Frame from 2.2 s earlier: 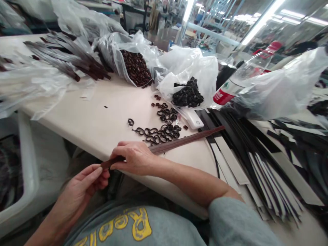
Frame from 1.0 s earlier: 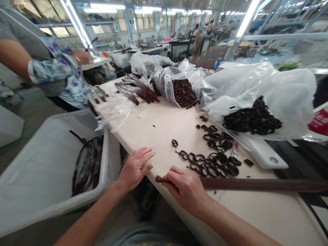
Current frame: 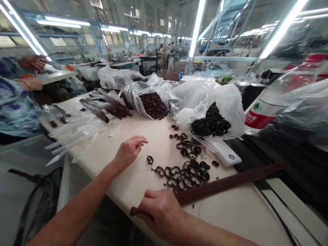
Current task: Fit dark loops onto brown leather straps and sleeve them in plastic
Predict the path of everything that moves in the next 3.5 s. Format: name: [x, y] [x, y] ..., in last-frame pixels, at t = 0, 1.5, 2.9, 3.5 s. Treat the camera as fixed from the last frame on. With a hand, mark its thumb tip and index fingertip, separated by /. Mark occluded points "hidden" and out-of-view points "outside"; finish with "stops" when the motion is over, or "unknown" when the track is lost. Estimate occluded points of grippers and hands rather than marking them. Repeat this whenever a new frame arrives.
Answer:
brown leather strap: [215, 187] [206, 200] [209, 207] [214, 221]
small dark loop: [171, 137] [116, 198] [131, 213] [124, 215]
left hand: [141, 144]/[148, 143] [116, 196]/[116, 191] [128, 218]/[130, 206] [124, 219]/[126, 208]
right hand: [135, 214]/[143, 215] [136, 208]/[135, 208] [134, 214]/[136, 215] [136, 216]/[146, 214]

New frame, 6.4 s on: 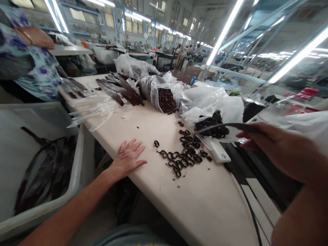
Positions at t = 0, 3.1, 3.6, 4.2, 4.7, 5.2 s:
brown leather strap: [245, 128] hidden [188, 142] [184, 157] [153, 174] [151, 167]
clear plastic sleeve: hidden hidden hidden [117, 133] [137, 173] [134, 176]
left hand: [144, 161]/[143, 148] [116, 117]/[114, 113] [103, 123]/[101, 123] [119, 142]/[120, 142] [142, 173]/[141, 165] [138, 188]/[140, 189]

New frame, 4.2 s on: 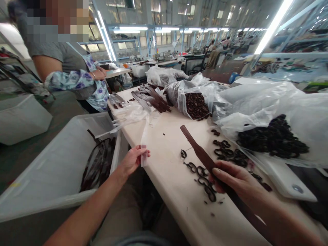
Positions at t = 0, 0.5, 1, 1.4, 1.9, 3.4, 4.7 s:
brown leather strap: [220, 179] [178, 191] [177, 182] [183, 163] [190, 168] [142, 189] [108, 225]
clear plastic sleeve: [145, 140] [161, 185] [159, 187] [143, 156] [138, 143] [94, 162] [88, 192]
left hand: [146, 149]/[147, 148] [166, 186]/[166, 177] [162, 202]/[164, 204] [152, 162]/[153, 167] [142, 138]/[144, 143] [114, 178]/[121, 174] [94, 193]/[98, 196]
right hand: [211, 169]/[209, 174] [164, 183]/[164, 184] [161, 178]/[160, 180] [173, 164]/[177, 172] [185, 170]/[199, 182] [155, 198]/[164, 215] [99, 217]/[108, 232]

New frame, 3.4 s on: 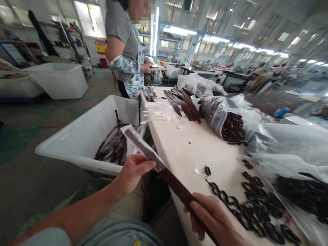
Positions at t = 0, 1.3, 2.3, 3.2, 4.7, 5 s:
brown leather strap: [177, 188] [126, 202] [127, 199] [130, 192] [137, 186] [136, 185]
clear plastic sleeve: [142, 146] [113, 165] [117, 171] [121, 172] [135, 171] [134, 171]
left hand: [158, 167]/[159, 166] [118, 168]/[119, 172] [115, 169]/[121, 173] [120, 156]/[124, 158] [133, 165]/[140, 168] [134, 168]/[137, 160]
right hand: [187, 202]/[189, 222] [123, 192]/[123, 208] [122, 190]/[124, 202] [127, 193]/[129, 205] [136, 180]/[136, 192] [136, 181]/[136, 192]

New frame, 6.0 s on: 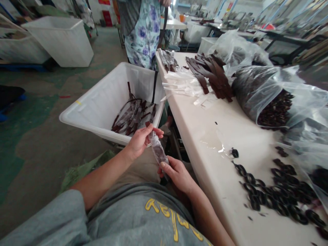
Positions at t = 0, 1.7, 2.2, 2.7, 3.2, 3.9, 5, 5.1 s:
brown leather strap: [162, 161] hidden hidden [162, 147] [165, 157] [166, 157] [184, 179] [184, 178]
clear plastic sleeve: [158, 149] hidden hidden hidden [165, 157] [177, 180] hidden hidden

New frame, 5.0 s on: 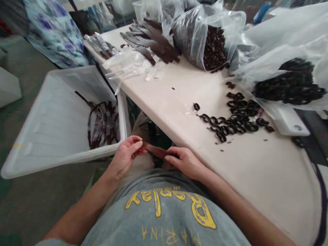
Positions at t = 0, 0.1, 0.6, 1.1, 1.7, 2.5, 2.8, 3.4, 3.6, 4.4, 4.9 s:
brown leather strap: [161, 153] [161, 153] [163, 153] [154, 155] [154, 159] [162, 152] [166, 156] [171, 153] stops
left hand: [144, 143]/[141, 140] [143, 143]/[140, 141] [141, 150]/[143, 149] [120, 149]/[121, 148] [128, 149]/[129, 147] [163, 151]/[161, 140] [166, 161]/[169, 155] [183, 114]/[182, 114] [197, 108]/[200, 105] [232, 96]/[236, 95] [222, 95]/[226, 94]
right hand: [166, 157]/[164, 160] [167, 157]/[164, 160] [173, 156]/[172, 157] [165, 161]/[164, 164] [161, 162]/[164, 167] [166, 154]/[165, 156] [170, 158]/[172, 163] [174, 156]/[178, 158] [173, 158]/[177, 158] [170, 158]/[174, 156] [171, 157]/[175, 156]

